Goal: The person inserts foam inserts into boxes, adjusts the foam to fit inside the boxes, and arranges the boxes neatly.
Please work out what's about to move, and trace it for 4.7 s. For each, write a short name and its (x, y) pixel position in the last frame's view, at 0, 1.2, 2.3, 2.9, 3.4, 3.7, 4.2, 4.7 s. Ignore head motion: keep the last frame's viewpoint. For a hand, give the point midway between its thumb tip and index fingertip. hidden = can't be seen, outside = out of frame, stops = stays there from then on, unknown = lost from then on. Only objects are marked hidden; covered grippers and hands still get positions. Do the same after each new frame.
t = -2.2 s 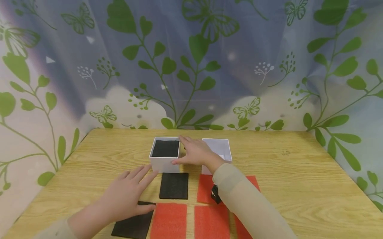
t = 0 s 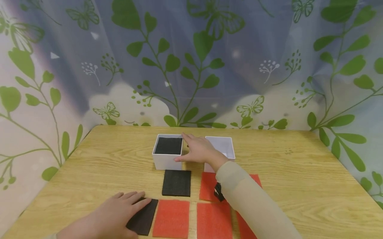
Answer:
black foam square: (141, 217) (143, 212) (147, 194) (151, 177) (156, 170) (159, 167) (162, 163) (166, 160)
left hand: (151, 213) (153, 208) (155, 192) (158, 174) (162, 168) (165, 165) (167, 162) (171, 159)

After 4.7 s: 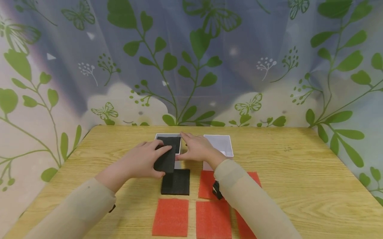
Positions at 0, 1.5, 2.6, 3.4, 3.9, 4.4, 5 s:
black foam square: (164, 159) (169, 148) (170, 144) (171, 143) (171, 142) (166, 143) (166, 143)
left hand: (169, 158) (175, 148) (176, 142) (179, 139) (180, 138) (161, 131) (160, 135)

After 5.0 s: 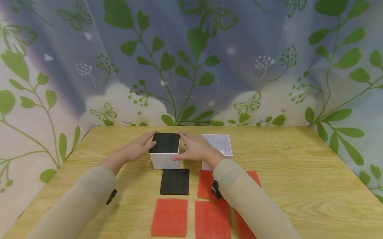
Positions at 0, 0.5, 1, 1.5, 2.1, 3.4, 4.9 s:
left hand: (158, 135) (159, 136) (160, 136) (161, 136) (157, 137) (156, 144) (179, 141)

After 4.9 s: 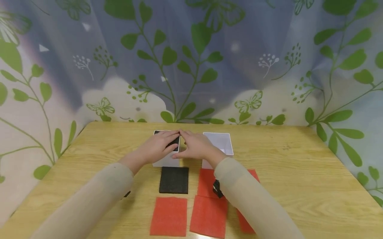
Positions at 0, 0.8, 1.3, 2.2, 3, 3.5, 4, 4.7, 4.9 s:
left hand: (179, 139) (178, 135) (174, 136) (177, 137) (177, 142) (176, 146) (175, 147) stops

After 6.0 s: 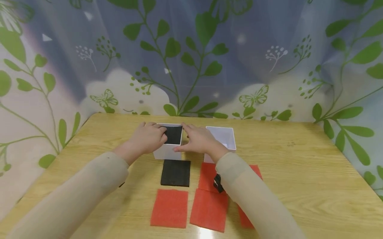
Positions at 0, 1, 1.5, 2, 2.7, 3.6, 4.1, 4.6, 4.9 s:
left hand: (167, 133) (180, 138) (181, 137) (165, 138) (162, 142) (181, 174) (186, 175) (183, 175) (180, 175)

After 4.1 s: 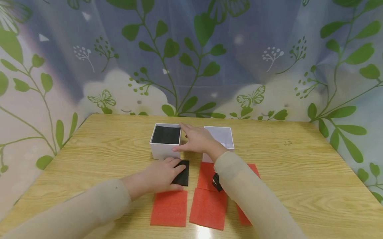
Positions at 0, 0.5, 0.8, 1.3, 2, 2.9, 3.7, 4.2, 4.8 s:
black foam square: (178, 173) (176, 175) (173, 175) (168, 175) (164, 166) (166, 149) (169, 140) (169, 136) (170, 135)
left hand: (185, 175) (182, 175) (179, 175) (175, 172) (172, 166) (171, 149) (174, 139) (175, 136) (176, 134)

